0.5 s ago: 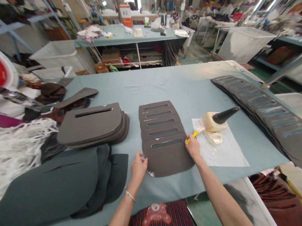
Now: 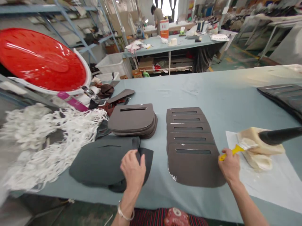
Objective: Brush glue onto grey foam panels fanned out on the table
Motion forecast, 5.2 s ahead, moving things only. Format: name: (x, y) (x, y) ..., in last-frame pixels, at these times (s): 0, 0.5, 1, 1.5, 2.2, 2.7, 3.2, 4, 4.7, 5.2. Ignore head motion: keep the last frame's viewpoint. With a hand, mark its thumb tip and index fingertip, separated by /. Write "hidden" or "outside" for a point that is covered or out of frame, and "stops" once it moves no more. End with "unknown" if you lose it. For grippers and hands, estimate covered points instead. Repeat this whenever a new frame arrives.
yellow-handled glue brush: (235, 151) (161, 149) (166, 143) (219, 170) (231, 174) (232, 174) (262, 177) (238, 169) (238, 170) (194, 135)
dark green fabric piece: (104, 162) (109, 164) (125, 164) (194, 180) (201, 176) (204, 178) (225, 192) (205, 180) (204, 179) (87, 113)
left hand: (144, 157)/(138, 152) (140, 164)/(139, 163) (169, 185)/(171, 185) unknown
right hand: (221, 155)/(222, 151) (152, 161)/(155, 157) (162, 159)/(159, 155) (207, 184)/(212, 181) (223, 181)/(220, 178) (222, 181)/(218, 180) (242, 186)/(246, 188) (226, 172)/(226, 171) (225, 171)/(225, 171) (190, 139)/(193, 134)

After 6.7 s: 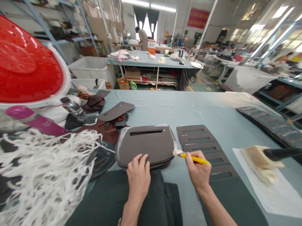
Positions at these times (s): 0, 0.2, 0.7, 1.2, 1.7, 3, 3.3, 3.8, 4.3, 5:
yellow-handled glue brush: (190, 157) (144, 168) (171, 147) (159, 131) (153, 126) (216, 159) (267, 192) (274, 199) (265, 192) (260, 189)
grey slotted foam panel: (145, 145) (145, 145) (145, 145) (145, 145) (145, 145) (195, 190) (222, 212) (238, 218) (240, 216) (240, 216)
left hand: (146, 162)/(146, 154) (123, 154)/(125, 149) (137, 158)/(136, 150) (136, 157)/(136, 149) (136, 157)/(136, 149) (210, 191)/(201, 170) (219, 205)/(209, 188) (225, 218)/(209, 209) (225, 219)/(213, 204) (218, 217)/(211, 204)
right hand: (187, 154)/(188, 159) (145, 167)/(145, 166) (169, 146)/(168, 148) (157, 131)/(157, 133) (153, 126)/(152, 127) (212, 154)/(208, 154) (257, 191)/(258, 191) (265, 202)/(263, 200) (258, 198)/(255, 195) (256, 198)/(253, 193)

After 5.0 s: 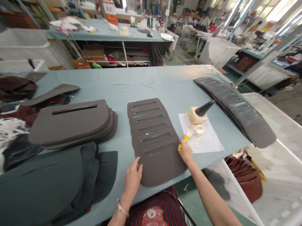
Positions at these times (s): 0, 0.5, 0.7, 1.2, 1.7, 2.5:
yellow-handled glue brush: (185, 139) (186, 139) (184, 139) (184, 139) (185, 139) (124, 150)
grey slotted foam panel: (162, 161) (162, 162) (161, 162) (162, 161) (162, 162) (156, 168)
dark green fabric piece: (42, 185) (42, 185) (42, 185) (42, 185) (42, 185) (39, 191)
left hand: (141, 165)/(139, 158) (141, 165)/(139, 158) (141, 165)/(139, 158) (140, 166)/(139, 158) (139, 167)/(139, 158) (74, 182)/(79, 179)
right hand: (181, 146)/(180, 144) (182, 148)/(180, 144) (181, 147)/(180, 144) (180, 146)/(180, 144) (180, 145)/(181, 142) (117, 159)/(120, 156)

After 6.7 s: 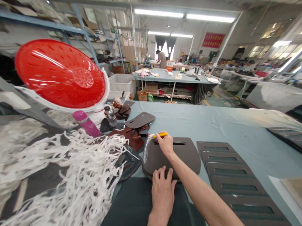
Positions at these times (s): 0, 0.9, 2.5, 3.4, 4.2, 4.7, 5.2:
yellow-handled glue brush: (158, 135) (173, 178) (212, 153) outside outside outside outside
grey slotted foam panel: (172, 156) (172, 156) (168, 156) outside outside outside outside
left hand: (173, 179)/(172, 169) (154, 155)/(155, 154) (193, 149)/(188, 148) outside/(245, 221) outside outside outside
right hand: (161, 133)/(161, 134) (178, 179)/(177, 179) (205, 154)/(202, 150) outside outside outside outside

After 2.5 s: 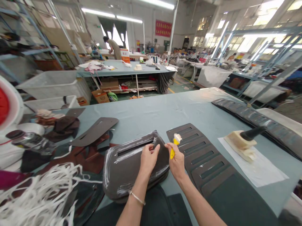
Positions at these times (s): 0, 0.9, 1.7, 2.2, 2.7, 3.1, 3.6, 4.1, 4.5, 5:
yellow-handled glue brush: (175, 145) (258, 183) (274, 192) (268, 191) (268, 192) (272, 192) (270, 192) (270, 192) (273, 189) (262, 220)
grey slotted foam panel: (134, 164) (221, 212) (247, 218) (247, 216) (250, 219) (253, 224) (255, 224) (257, 224) (262, 224) outside
left hand: (158, 146)/(154, 146) (220, 211)/(208, 195) outside/(221, 224) outside/(220, 223) outside/(221, 220) outside/(223, 224) outside/(223, 224) outside/(224, 224) outside/(226, 225) outside
right hand: (169, 149)/(166, 145) (250, 181)/(250, 181) (266, 194)/(264, 194) (260, 193)/(261, 192) (261, 194)/(262, 193) (264, 196)/(265, 196) (263, 196)/(264, 195) (263, 196)/(264, 195) (265, 196)/(265, 192) (266, 223)/(259, 221)

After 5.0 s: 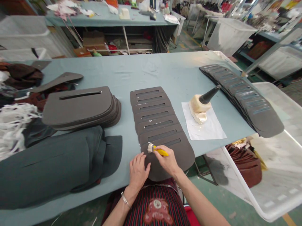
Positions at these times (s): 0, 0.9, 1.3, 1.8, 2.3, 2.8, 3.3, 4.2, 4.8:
yellow-handled glue brush: (158, 149) (215, 126) (212, 117) (178, 134) (185, 131) (155, 141) (152, 142) (158, 138) (156, 135)
right hand: (158, 151)/(155, 150) (210, 125)/(207, 125) (212, 117)/(209, 117) (179, 134)/(177, 134) (182, 130)/(181, 130) (155, 143)/(153, 141) (154, 142)/(152, 141) (159, 138)/(157, 138) (159, 135)/(157, 134)

